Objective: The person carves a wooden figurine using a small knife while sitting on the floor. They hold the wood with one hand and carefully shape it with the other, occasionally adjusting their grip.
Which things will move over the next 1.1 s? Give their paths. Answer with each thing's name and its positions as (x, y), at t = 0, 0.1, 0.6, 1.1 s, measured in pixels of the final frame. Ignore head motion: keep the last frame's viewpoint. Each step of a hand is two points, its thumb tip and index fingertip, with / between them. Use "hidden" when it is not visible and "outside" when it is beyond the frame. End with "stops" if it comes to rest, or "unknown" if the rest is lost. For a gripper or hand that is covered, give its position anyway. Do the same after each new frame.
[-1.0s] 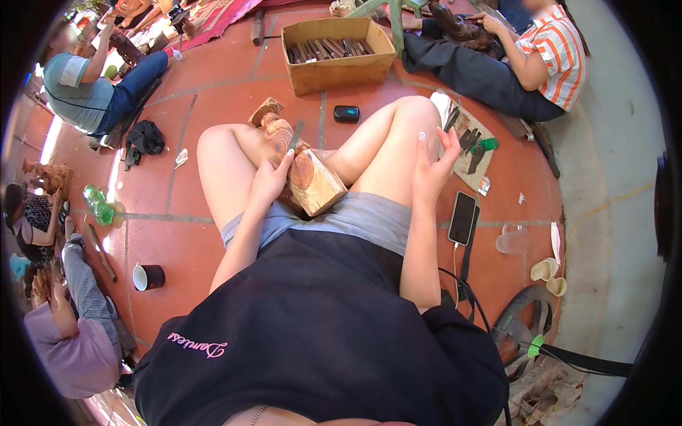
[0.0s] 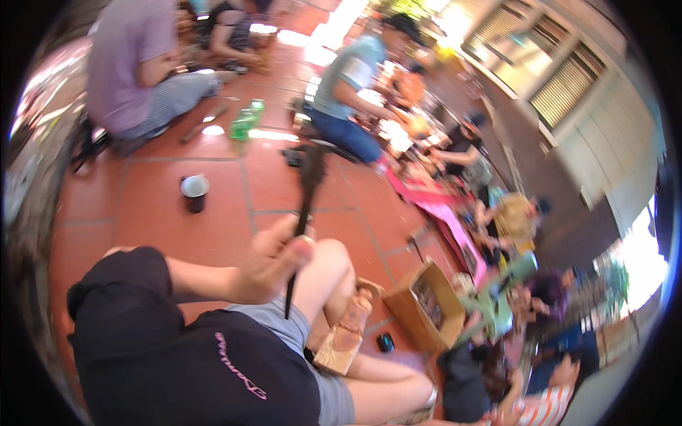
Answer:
flat dark metal carving knife: (304, 220) (326, 237) (320, 251) (320, 257)
left hand: (303, 240)/(303, 251) (321, 268)/(316, 270) (324, 277)/(313, 276) (324, 274)/(311, 278)
right hand: (484, 407)/(490, 392) (415, 339)/(418, 325) (324, 264)/(322, 262) (314, 259)/(317, 254)

